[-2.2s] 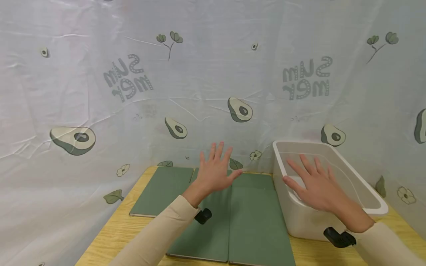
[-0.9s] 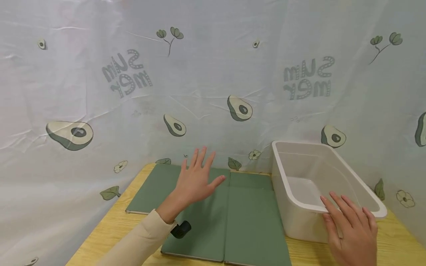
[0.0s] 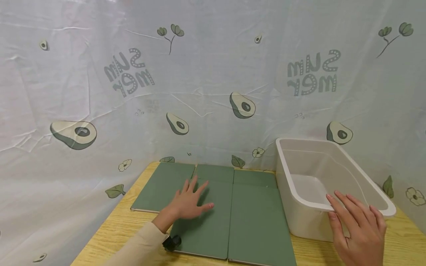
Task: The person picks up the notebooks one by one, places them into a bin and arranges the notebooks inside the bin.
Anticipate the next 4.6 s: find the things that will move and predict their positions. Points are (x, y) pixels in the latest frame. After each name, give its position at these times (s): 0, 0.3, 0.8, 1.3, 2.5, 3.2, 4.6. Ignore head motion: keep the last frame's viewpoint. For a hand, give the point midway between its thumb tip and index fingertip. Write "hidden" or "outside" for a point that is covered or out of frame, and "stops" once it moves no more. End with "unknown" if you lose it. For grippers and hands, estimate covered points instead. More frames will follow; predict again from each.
green notebook: (207, 214) (207, 214) (207, 214) (207, 214) (205, 207) (207, 198) (208, 179)
left hand: (205, 192) (205, 199) (205, 200) (201, 189) (188, 179) (190, 168) (187, 153)

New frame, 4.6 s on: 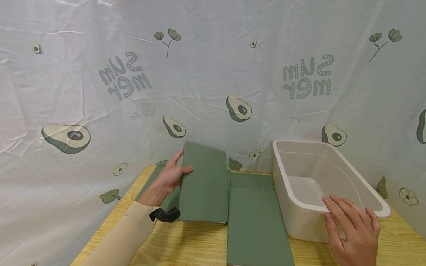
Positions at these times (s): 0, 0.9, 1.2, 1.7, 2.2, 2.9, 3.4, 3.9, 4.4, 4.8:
green notebook: (205, 182) (218, 168) (221, 166) (227, 161) (237, 156) (252, 152) (261, 153) (272, 157) (277, 162) (284, 165)
left hand: (184, 156) (193, 145) (195, 142) (201, 138) (208, 133) (221, 131) (231, 133) (242, 137) (248, 141) (255, 144)

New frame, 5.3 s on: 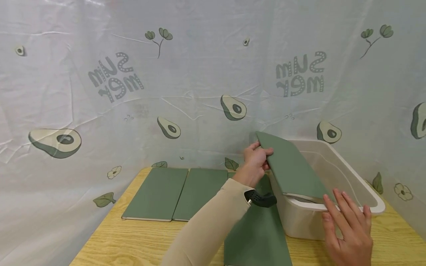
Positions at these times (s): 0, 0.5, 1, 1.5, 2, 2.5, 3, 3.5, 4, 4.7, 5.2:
green notebook: (290, 166) (298, 170) (309, 172) (306, 180) (303, 189) stops
left hand: (263, 144) (274, 150) (289, 155) unknown

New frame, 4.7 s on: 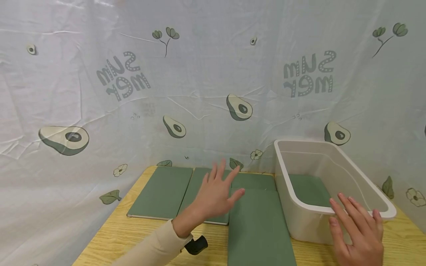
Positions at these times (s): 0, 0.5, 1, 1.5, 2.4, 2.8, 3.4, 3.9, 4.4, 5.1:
green notebook: (259, 226) (259, 226) (259, 226) (259, 226) (259, 226) (258, 223) (260, 218) (261, 217) (259, 216) (259, 214)
left hand: (237, 178) (242, 201) (245, 211) (244, 215) (235, 192) (225, 188) (232, 191) (237, 190) (234, 192) (232, 189)

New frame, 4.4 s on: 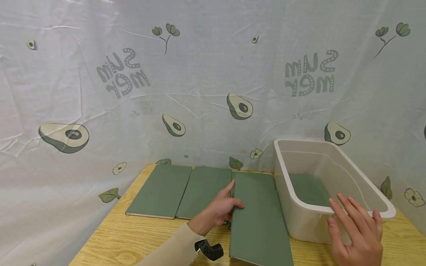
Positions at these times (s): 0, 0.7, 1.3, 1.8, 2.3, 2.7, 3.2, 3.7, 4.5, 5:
green notebook: (258, 216) (258, 214) (255, 203) (251, 190) (248, 174) (248, 165) (251, 156) (258, 152) (264, 158) (267, 165)
left hand: (233, 191) (232, 188) (226, 176) (221, 164) (216, 152) (216, 143) (219, 135) (224, 131) (230, 137) (234, 143)

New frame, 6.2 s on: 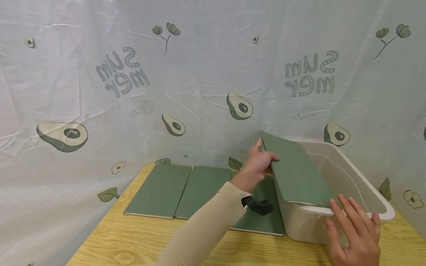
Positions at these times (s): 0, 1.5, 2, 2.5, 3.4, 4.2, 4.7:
green notebook: (296, 171) (313, 187) (317, 196) (313, 191) stops
left hand: (264, 147) (299, 175) (310, 188) (312, 167) (262, 163) (206, 161) (174, 163)

